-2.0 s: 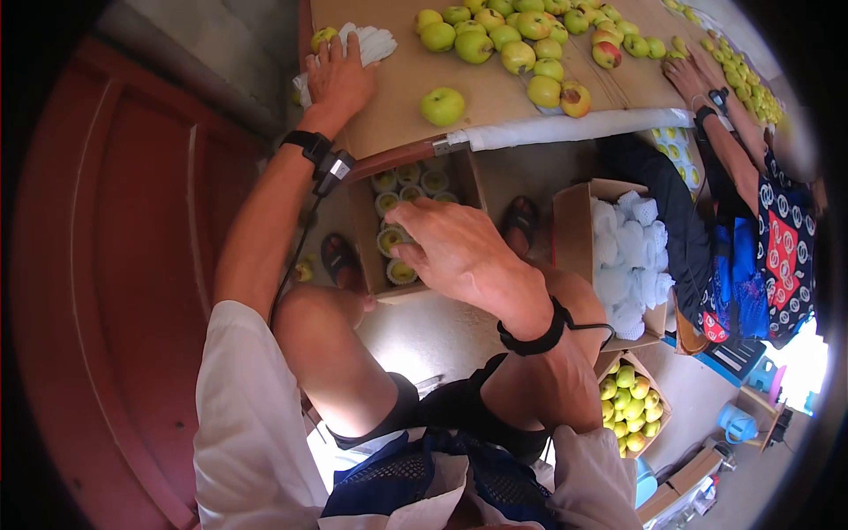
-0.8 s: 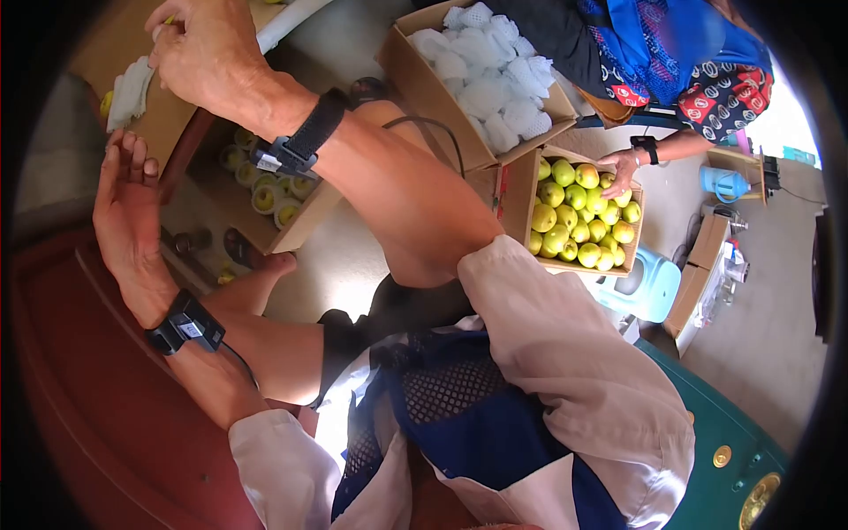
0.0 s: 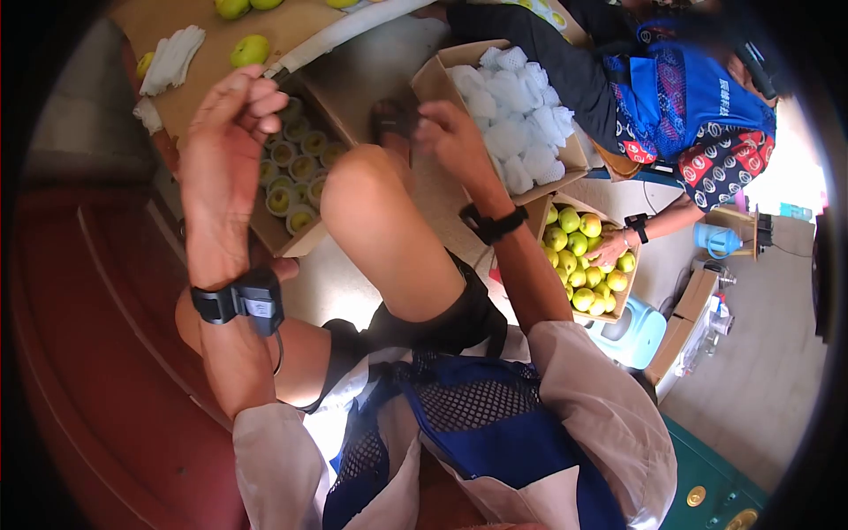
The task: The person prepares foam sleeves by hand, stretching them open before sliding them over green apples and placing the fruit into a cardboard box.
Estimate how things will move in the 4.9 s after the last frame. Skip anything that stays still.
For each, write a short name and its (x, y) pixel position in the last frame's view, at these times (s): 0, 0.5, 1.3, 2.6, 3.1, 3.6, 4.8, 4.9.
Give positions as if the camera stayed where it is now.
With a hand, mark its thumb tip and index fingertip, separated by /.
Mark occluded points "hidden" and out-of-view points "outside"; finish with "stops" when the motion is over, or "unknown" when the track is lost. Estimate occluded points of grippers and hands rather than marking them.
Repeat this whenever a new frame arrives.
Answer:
white foam net sleeve: hidden hidden hidden (513, 112) (374, 79) (157, 93) (146, 112) (143, 110)
white foam net sleeve: hidden hidden hidden (548, 124) (451, 57) (215, 11) (209, 34) (209, 34)
left hand: (233, 86)/(255, 70) (391, 124)/(399, 119) (377, 132)/(380, 122) (373, 148)/(378, 140) (331, 102)/(340, 87) (125, 118)/(145, 94) (125, 119)/(132, 115) (125, 118)/(133, 112)
right hand: (425, 124)/(421, 113) (488, 126)/(498, 107) (499, 102)/(505, 94) (536, 126)/(526, 117) (449, 62)/(419, 39) (191, 32)/(170, 47) (136, 113)/(150, 86) (136, 112)/(149, 87)

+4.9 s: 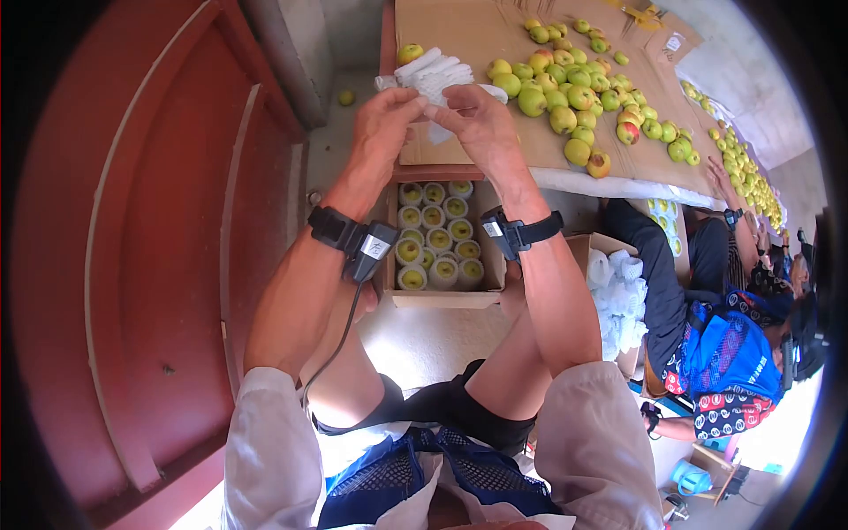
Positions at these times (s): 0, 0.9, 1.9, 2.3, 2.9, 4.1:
white foam net sleeve: (435, 110) (445, 120) (431, 117) (440, 120) (466, 109) (435, 119)
left hand: (420, 98)/(422, 98) (411, 107)/(412, 110) (398, 109)/(395, 107) (408, 122)/(410, 118) (443, 125)/(456, 84) (425, 106)/(420, 104)
right hand: (434, 107)/(447, 96) (477, 109)/(468, 106) (438, 139)/(447, 115) (468, 120)/(464, 102) (486, 113)/(491, 96) (455, 120)/(464, 107)

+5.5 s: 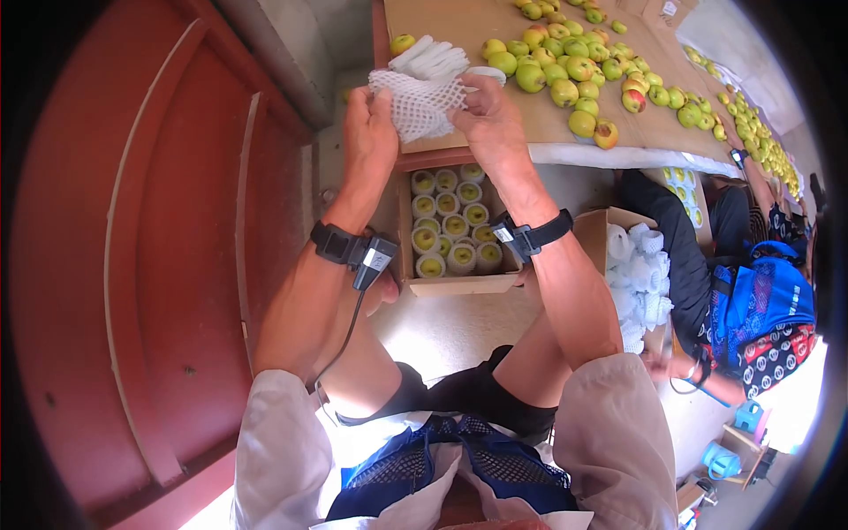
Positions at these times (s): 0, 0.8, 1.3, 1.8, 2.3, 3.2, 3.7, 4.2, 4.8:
white foam net sleeve: (419, 107) (411, 103) (431, 137) (442, 110) (434, 111) (433, 115) (402, 125) (393, 135) (402, 116)
left hand: (383, 89)/(388, 91) (375, 89)/(390, 91) (414, 105)/(425, 106) (432, 108)/(439, 104) (431, 114)/(439, 104) (414, 90)/(439, 92) (384, 87)/(408, 101) (375, 92)/(389, 105) (385, 70)/(420, 90)
right hand: (449, 111)/(457, 84) (446, 121)/(447, 84) (460, 120)/(456, 95) (456, 105)/(456, 97) (451, 122)/(451, 101) (431, 131)/(422, 139) (404, 158)/(396, 163) (396, 159)/(390, 146) (419, 131)/(399, 150)

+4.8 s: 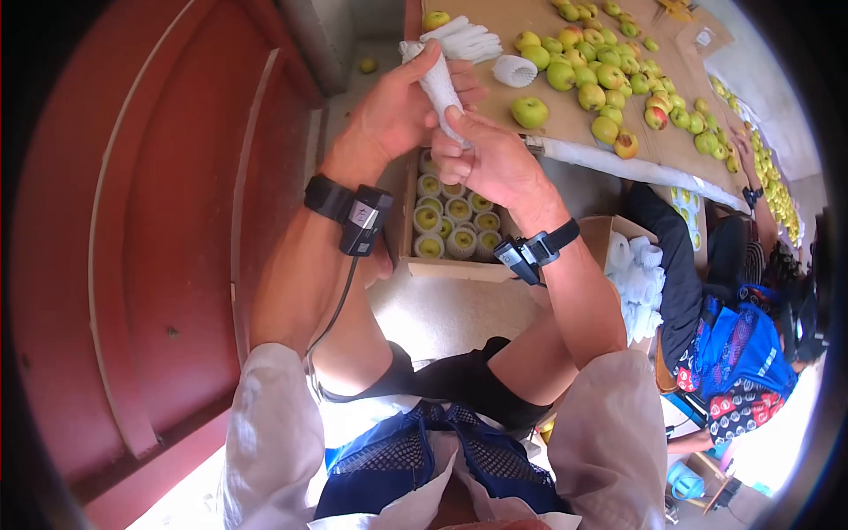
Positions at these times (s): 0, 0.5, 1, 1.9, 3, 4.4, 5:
white foam net sleeve: (440, 90) (403, 93) (391, 96) (384, 90) (414, 88) (459, 129) (436, 103)
white foam net sleeve: (515, 72) (515, 72) (509, 67) (449, 59) (469, 77) (495, 104) (501, 92)
left hand: (431, 40)/(461, 67) (399, 39)/(406, 54) (395, 54)/(405, 53) (417, 59)/(416, 59) (446, 90)/(443, 86) (458, 132)/(473, 105) (474, 117)/(467, 104)
right hand: (457, 108)/(432, 124) (481, 96)/(466, 99) (503, 61)/(498, 60) (474, 71)/(462, 67) (504, 73)/(497, 68) (507, 91)/(503, 73) (530, 83)/(525, 64)

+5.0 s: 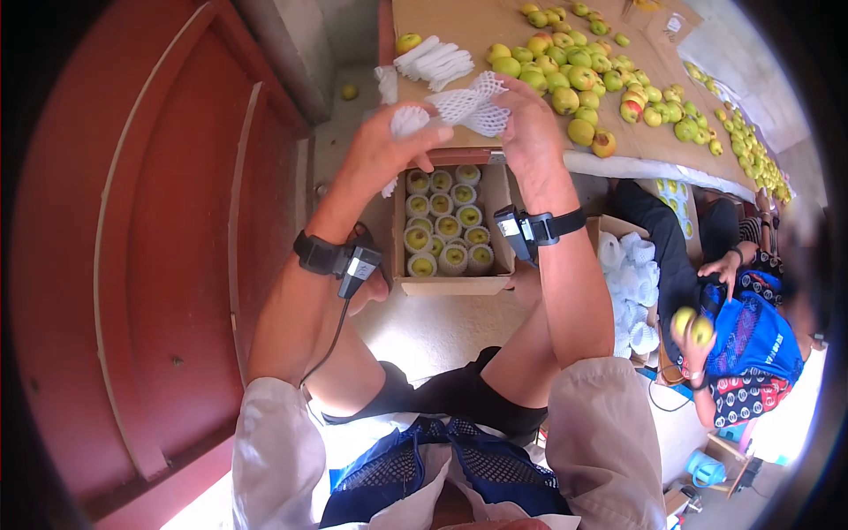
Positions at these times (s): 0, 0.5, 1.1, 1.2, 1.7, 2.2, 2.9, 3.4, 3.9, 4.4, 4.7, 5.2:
white foam net sleeve: (408, 125) (372, 127) (368, 143) (371, 145) (396, 111) (391, 125) (373, 141) (383, 131) (392, 132) (392, 140) (399, 133) (401, 139)
white foam net sleeve: (470, 107) (431, 120) (437, 114) (430, 118) (432, 119) (429, 122) (420, 114) (427, 99) (420, 117) (407, 134) stops
left hand: (444, 134)/(438, 123) (406, 112)/(404, 116) (403, 105)/(399, 108) (409, 108)/(407, 112) (423, 114)/(412, 105) (421, 100)/(421, 112) (399, 96)/(402, 105) (385, 84)/(408, 89) (382, 79)/(415, 84) (403, 99)/(410, 98) (408, 100)/(413, 92) (404, 88)/(414, 84)
right hand: (498, 95)/(492, 77) (463, 111)/(470, 89) (446, 106)/(440, 98) (441, 109)/(434, 102) (441, 118)/(449, 100) (444, 136)/(440, 110) (434, 125)/(425, 119) (449, 116)/(428, 111) (441, 122)/(422, 126) (421, 144)/(423, 129) (398, 167)/(415, 117) (418, 169)/(425, 133)

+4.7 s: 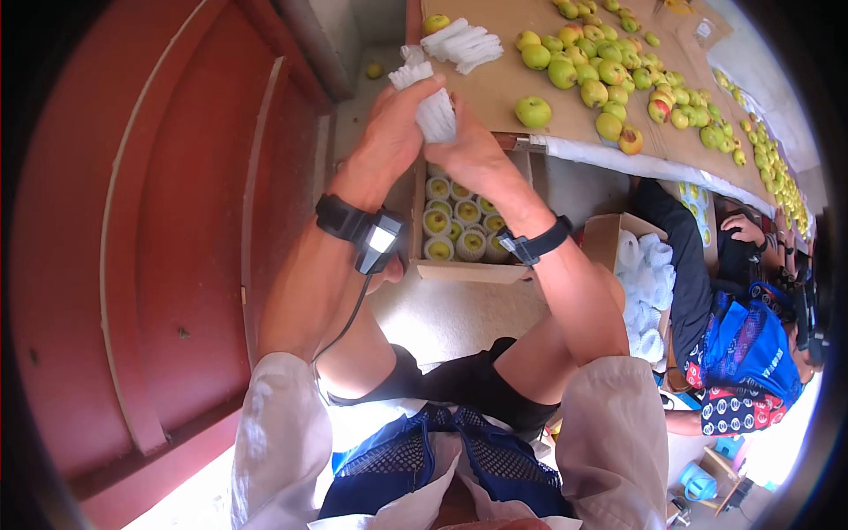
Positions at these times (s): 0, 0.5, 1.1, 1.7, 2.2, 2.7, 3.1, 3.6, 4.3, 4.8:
white foam net sleeve: (425, 111) (428, 117) (441, 116) (471, 123) (481, 143) (492, 165) (514, 263) (498, 207) (481, 155) (435, 116)
white foam net sleeve: (440, 107) (440, 109) (450, 109) (473, 118) (482, 136) (492, 155) (514, 253) (500, 198) (484, 147) (440, 106)
left hand: (436, 77)/(442, 70) (434, 65)/(444, 63) (449, 65)/(446, 71) (470, 70)/(461, 79) (434, 64)/(457, 72) (460, 83)/(484, 109) (508, 132)/(540, 224) (559, 151)/(582, 229) (441, 68)/(460, 93) (354, 49)/(406, 46)
right hand: (423, 145)/(442, 97) (443, 149)/(452, 113) (447, 141)/(455, 107) (457, 130)/(467, 120) (451, 143)/(454, 131) (471, 181)/(475, 179) (493, 302)/(515, 322) (494, 316)/(494, 334) (458, 188)/(484, 164) (469, 152)/(477, 115)

